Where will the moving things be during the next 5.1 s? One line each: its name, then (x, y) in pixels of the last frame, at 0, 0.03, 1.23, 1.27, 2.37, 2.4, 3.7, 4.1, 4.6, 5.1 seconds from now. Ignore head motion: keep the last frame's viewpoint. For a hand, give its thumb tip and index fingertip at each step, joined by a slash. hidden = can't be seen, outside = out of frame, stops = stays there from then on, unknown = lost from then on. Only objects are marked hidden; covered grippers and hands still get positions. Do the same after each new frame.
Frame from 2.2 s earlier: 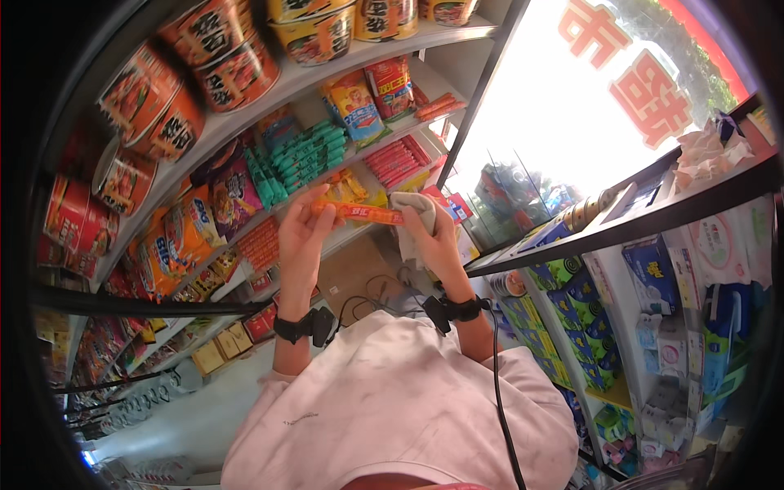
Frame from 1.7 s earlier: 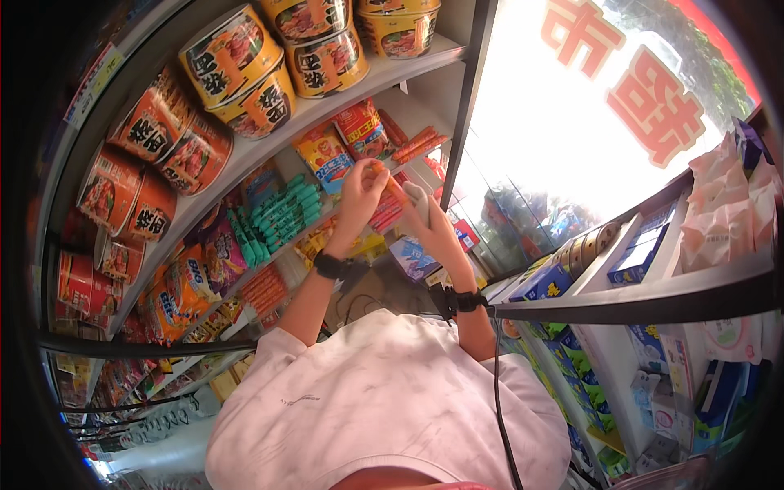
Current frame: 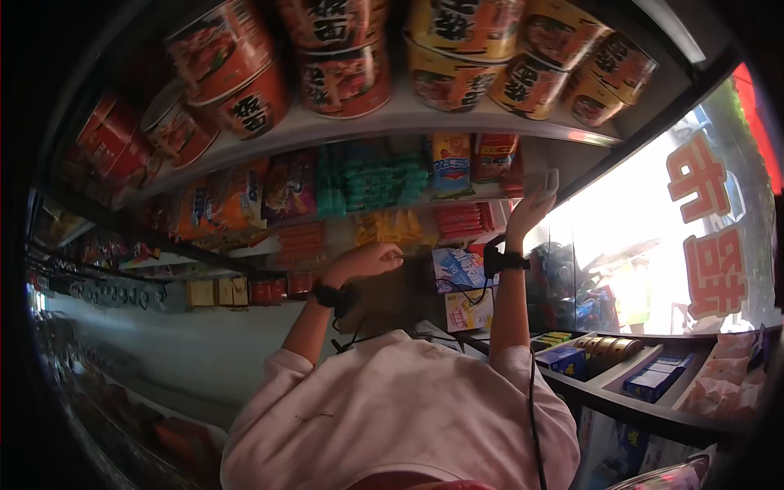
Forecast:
white cleaning cloth: (543, 185) (536, 189) (328, 229) (327, 228) (339, 283) (334, 288) (415, 422) (449, 407) (495, 365) (488, 326)
orange wrapped sausage stick: hidden hidden hidden hidden (344, 299) (348, 299) (403, 393) (443, 388) (501, 373) (429, 340)
left hand: (400, 262)/(400, 255) (393, 267)/(393, 261) (296, 244)/(299, 233) (295, 243)/(298, 233) (309, 324)/(316, 321) (311, 328)/(322, 328) (393, 386)/(407, 386) (454, 399)/(455, 385) (465, 407)/(468, 368) (385, 347)/(389, 331)
right hand: (531, 188)/(544, 181) (532, 194)/(544, 188) (322, 236)/(329, 229) (323, 235)/(329, 229) (353, 284)/(346, 262) (343, 297)/(338, 275) (421, 419)/(406, 413) (439, 410)/(436, 388) (515, 367)/(496, 356) (503, 333)/(488, 314)

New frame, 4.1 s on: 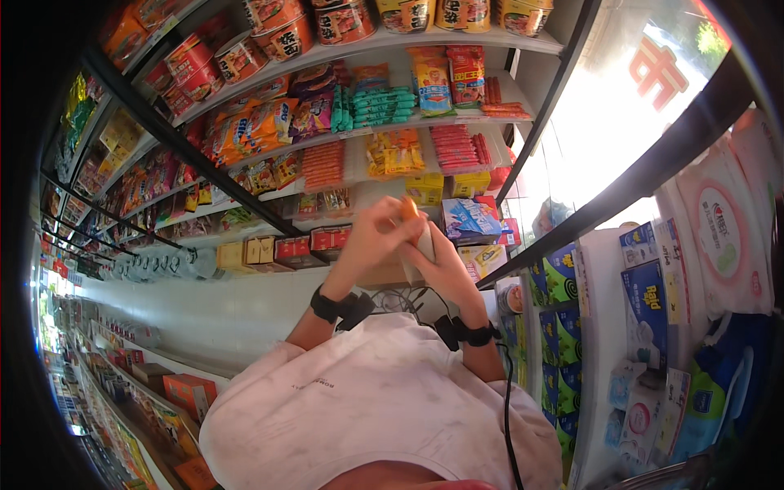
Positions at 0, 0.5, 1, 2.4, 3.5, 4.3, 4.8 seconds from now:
white cleaning cloth: (420, 247) (463, 203) (449, 161) (465, 122) (505, 108) (415, 183) (343, 174)
orange wrapped sausage stick: (410, 216) (471, 214) (400, 178) (447, 102) hidden hidden hidden
left hand: (419, 223)/(423, 217) (438, 250)/(442, 218) (364, 187)/(370, 177) (439, 82)/(442, 84) (435, 145)/(439, 146) (327, 186)/(338, 193) (306, 189)/(304, 189)
right hand: (408, 244)/(407, 225) (481, 200)/(464, 197) (460, 159)/(450, 156) (458, 120)/(461, 111) (500, 106)/(511, 99) (415, 176)/(416, 177) (340, 175)/(345, 175)

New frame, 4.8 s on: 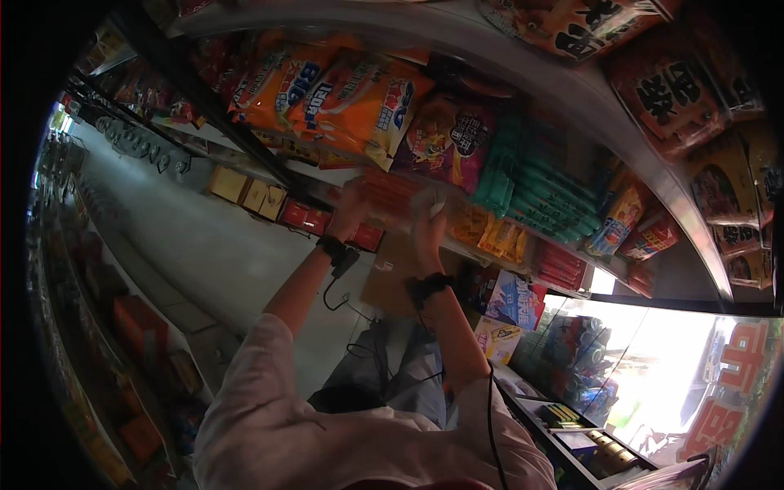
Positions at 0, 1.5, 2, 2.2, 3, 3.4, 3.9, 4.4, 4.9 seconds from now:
white cleaning cloth: (426, 202) (550, 345) (590, 440) (610, 476) (509, 486) outside (533, 451) (541, 421) (567, 395)
orange wrapped sausage stick: hidden (470, 371) (560, 452) (568, 474) (504, 485) outside (532, 444) (546, 410) (530, 366)
left hand: (367, 189)/(364, 187) (425, 366)/(416, 383) (497, 463)/(500, 441) (512, 475)/(507, 464) outside/(522, 470) outside/(548, 476) (527, 460)/(548, 421) (489, 415)/(503, 393) (492, 324)/(489, 334)
right hand: (424, 204)/(428, 201) (576, 335)/(543, 352) (592, 458)/(598, 428) (612, 486)/(612, 470) outside/(510, 480) (538, 488)/(511, 489) (521, 458)/(529, 433) (579, 419)/(575, 394) (580, 394)/(581, 371)

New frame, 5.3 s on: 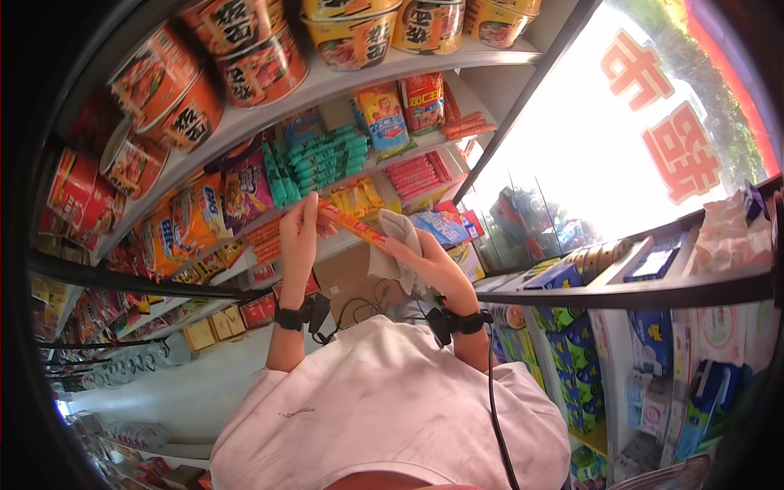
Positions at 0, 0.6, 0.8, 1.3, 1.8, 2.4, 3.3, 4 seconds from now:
white cleaning cloth: (396, 244) (497, 155) (491, 142) (480, 113) (473, 105) (463, 108) (387, 222) (394, 294)
orange wrapped sausage stick: (354, 227) (454, 159) (452, 148) (458, 130) hidden hidden hidden hidden
left hand: (312, 197)/(328, 210) (435, 165)/(434, 158) (437, 154)/(434, 144) (457, 130)/(459, 123) (464, 146)/(462, 134) (393, 172)/(393, 165) (314, 276)/(315, 280) (251, 301)/(259, 298)
right hand: (394, 235)/(385, 222) (486, 150)/(487, 148) (482, 141)/(482, 138) (470, 114)/(473, 113) (460, 109)/(469, 111) (450, 113)/(459, 103) (384, 214)/(383, 206) (407, 279)/(396, 274)

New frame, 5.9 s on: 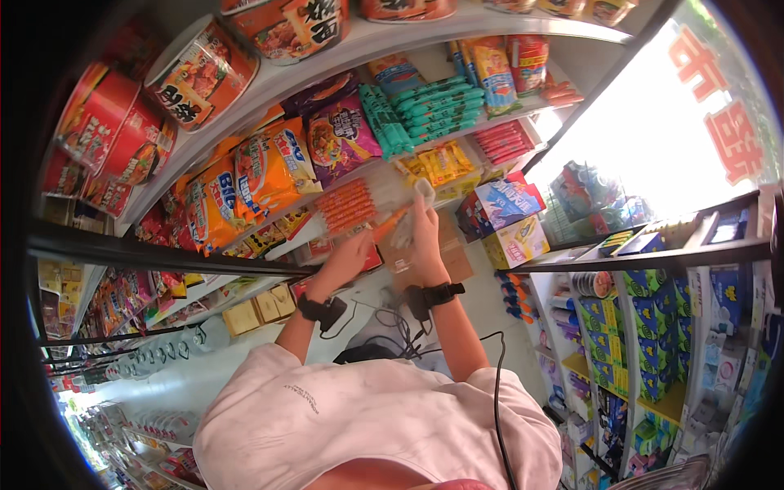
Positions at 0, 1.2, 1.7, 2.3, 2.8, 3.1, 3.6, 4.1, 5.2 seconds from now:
white cleaning cloth: (416, 206) (556, 338) (419, 361) (475, 416) (572, 328) (596, 312) (549, 289) (509, 279) (577, 113)
orange wrapped sausage stick: (387, 225) (547, 344) (392, 360) (468, 387) (565, 332) (595, 315) (504, 291) (461, 268) (568, 81)
left hand: (369, 238)/(370, 238) (497, 380)/(492, 382) (383, 365)/(379, 340) (452, 376)/(467, 354) (565, 348)/(560, 322) (578, 353)/(567, 332) (480, 298)/(480, 289) (430, 249)/(438, 245) (576, 105)/(565, 90)
right hand: (420, 195)/(408, 191) (569, 352)/(546, 330) (408, 381)/(413, 361) (490, 393)/(466, 405) (557, 341)/(552, 322) (614, 304)/(598, 290) (553, 281)/(540, 269) (502, 281)/(487, 256) (572, 109)/(569, 103)

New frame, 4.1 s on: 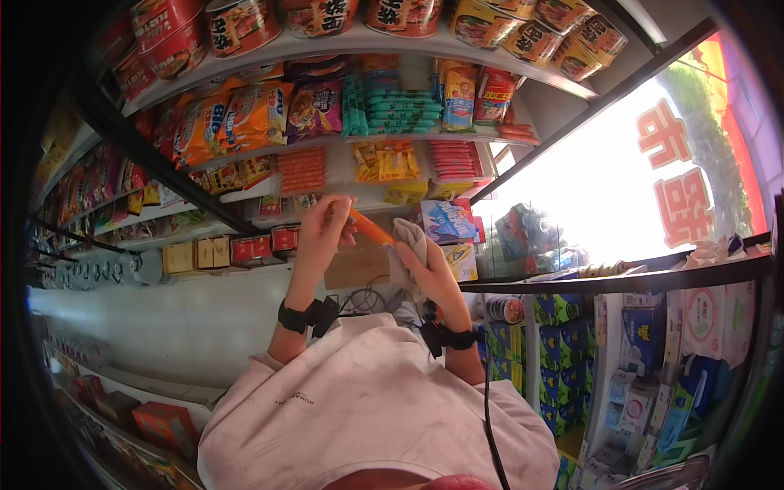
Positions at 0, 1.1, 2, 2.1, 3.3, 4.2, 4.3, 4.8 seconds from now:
white cleaning cloth: (408, 251) (526, 152) (519, 134) (519, 137) (446, 272) (360, 233) (348, 217) (327, 174)
orange wrapped sausage stick: (369, 228) (525, 122) (512, 111) (513, 112) hidden hidden hidden hidden
left hand: (347, 201)/(356, 204) (523, 142)/(519, 129) (467, 142)/(466, 143) (465, 143)/(464, 145) (445, 258)/(444, 251) (328, 208)/(334, 208) (302, 195)/(307, 196) (290, 178)/(286, 172)
right hand: (400, 248)/(395, 229) (521, 147)/(522, 143) (510, 131)/(516, 131) (511, 134)/(517, 133) (462, 274)/(452, 265) (369, 229)/(364, 227) (355, 209)/(351, 211) (321, 168)/(328, 163)

